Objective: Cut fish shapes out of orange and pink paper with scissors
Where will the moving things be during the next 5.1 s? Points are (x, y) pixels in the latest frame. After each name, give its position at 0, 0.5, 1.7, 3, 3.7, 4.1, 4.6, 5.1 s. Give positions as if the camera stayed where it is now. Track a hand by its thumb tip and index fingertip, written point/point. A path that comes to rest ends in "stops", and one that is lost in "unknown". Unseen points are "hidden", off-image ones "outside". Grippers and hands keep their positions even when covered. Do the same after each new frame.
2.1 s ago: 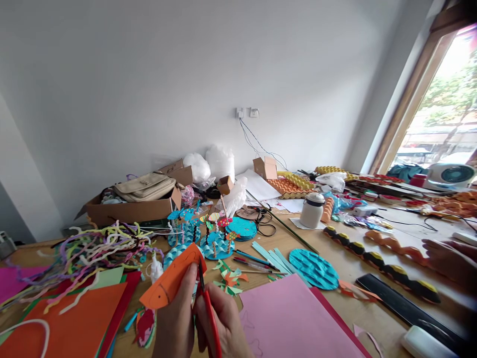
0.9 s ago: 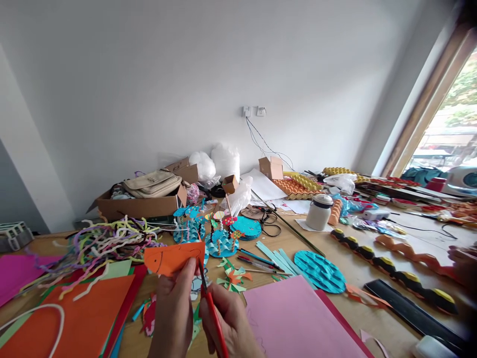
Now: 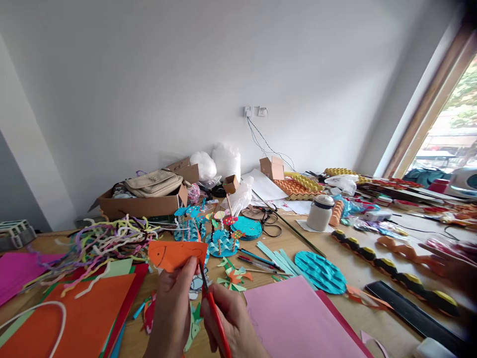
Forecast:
orange paper with fish drawing: (177, 255) (178, 253) (183, 248) hidden (198, 294) stops
red-handled scissors: (211, 302) (210, 300) (213, 298) (223, 302) stops
left hand: (193, 255)/(195, 263) (194, 256)/(191, 258) (186, 248)/(188, 250) unknown
right hand: (198, 297)/(210, 323) (196, 297)/(208, 321) (202, 293)/(216, 317) (208, 296)/(221, 318) (207, 291)/(215, 318) (204, 291)/(217, 320) stops

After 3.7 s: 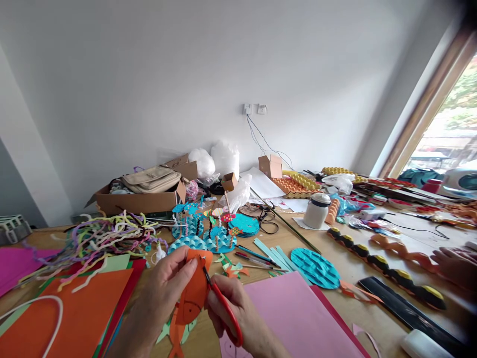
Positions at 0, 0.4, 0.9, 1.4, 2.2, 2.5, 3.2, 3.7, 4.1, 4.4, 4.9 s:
orange paper with fish drawing: (195, 287) (195, 287) (195, 287) (193, 289) (189, 291) (188, 293) (178, 298) (193, 262) (205, 248) (189, 258) (179, 260)
red-handled scissors: (219, 296) (219, 297) (219, 297) (219, 298) (217, 299) (217, 300) (216, 302) (227, 283) (232, 279) (220, 290) (214, 294)
left hand: (201, 256)/(201, 269) (201, 257)/(196, 272) (202, 257)/(197, 272) (199, 258)/(197, 273) (196, 258)/(193, 273) (198, 259)/(195, 276) (196, 267)/(191, 281) (195, 264)/(195, 255) (196, 256)/(201, 241) (203, 251)/(199, 251) (198, 249)/(195, 249)
right hand: (203, 285)/(211, 310) (201, 285)/(214, 313) (201, 285)/(217, 314) (204, 285)/(216, 313) (202, 289)/(213, 315) (202, 295)/(215, 314) (205, 299)/(222, 315) (215, 278)/(223, 298) (222, 263)/(222, 288) (210, 274)/(215, 299) (205, 280)/(206, 307)

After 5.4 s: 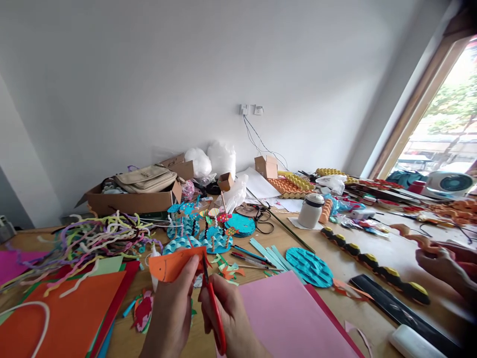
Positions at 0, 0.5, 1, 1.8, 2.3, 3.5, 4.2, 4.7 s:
orange paper with fish drawing: (177, 263) (178, 263) (178, 263) (176, 259) (173, 262) (175, 263) (178, 252) (177, 253)
right hand: (200, 281)/(204, 305) (202, 286)/(208, 305) (202, 287)/(207, 306) (202, 289)/(209, 308) (198, 289)/(208, 313) (201, 289)/(209, 309) stops

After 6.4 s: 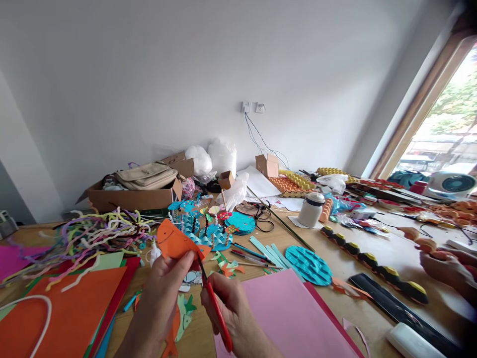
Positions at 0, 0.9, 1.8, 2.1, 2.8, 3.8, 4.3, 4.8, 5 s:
left hand: (196, 249)/(197, 251) (198, 250)/(199, 251) (196, 249)/(199, 251) (193, 252)/(190, 257) (190, 252)/(194, 261) (187, 255)/(188, 268) unknown

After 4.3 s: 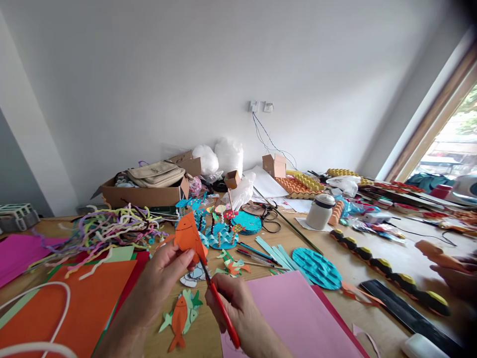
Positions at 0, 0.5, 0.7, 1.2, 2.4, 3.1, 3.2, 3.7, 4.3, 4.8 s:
right hand: (204, 288)/(214, 309) (204, 289)/(215, 310) (204, 288)/(217, 311) (204, 289)/(218, 311) (203, 280)/(211, 305) (209, 278)/(210, 305) (207, 278)/(211, 304) (208, 287)/(216, 304) (206, 288)/(215, 306) (205, 283)/(216, 304)

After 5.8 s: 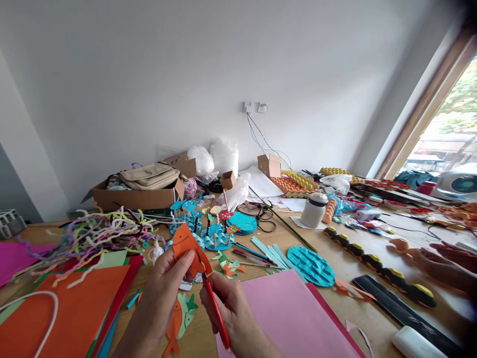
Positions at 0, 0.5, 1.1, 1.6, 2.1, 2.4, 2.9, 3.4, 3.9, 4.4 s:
orange paper with fish drawing: (190, 249) (190, 249) (190, 251) (194, 259) (205, 260) stops
left hand: (196, 251)/(194, 262) (194, 250)/(192, 260) (194, 246)/(192, 249) (196, 247)/(189, 250) (199, 250)/(194, 254) (204, 253)/(200, 257) (201, 253)/(196, 267) stops
right hand: (200, 287)/(211, 308) (199, 288)/(210, 308) (199, 286)/(212, 307) (200, 285)/(207, 305) (204, 279)/(209, 304) (207, 281)/(205, 305) (203, 283)/(201, 306) (206, 283)/(202, 308) stops

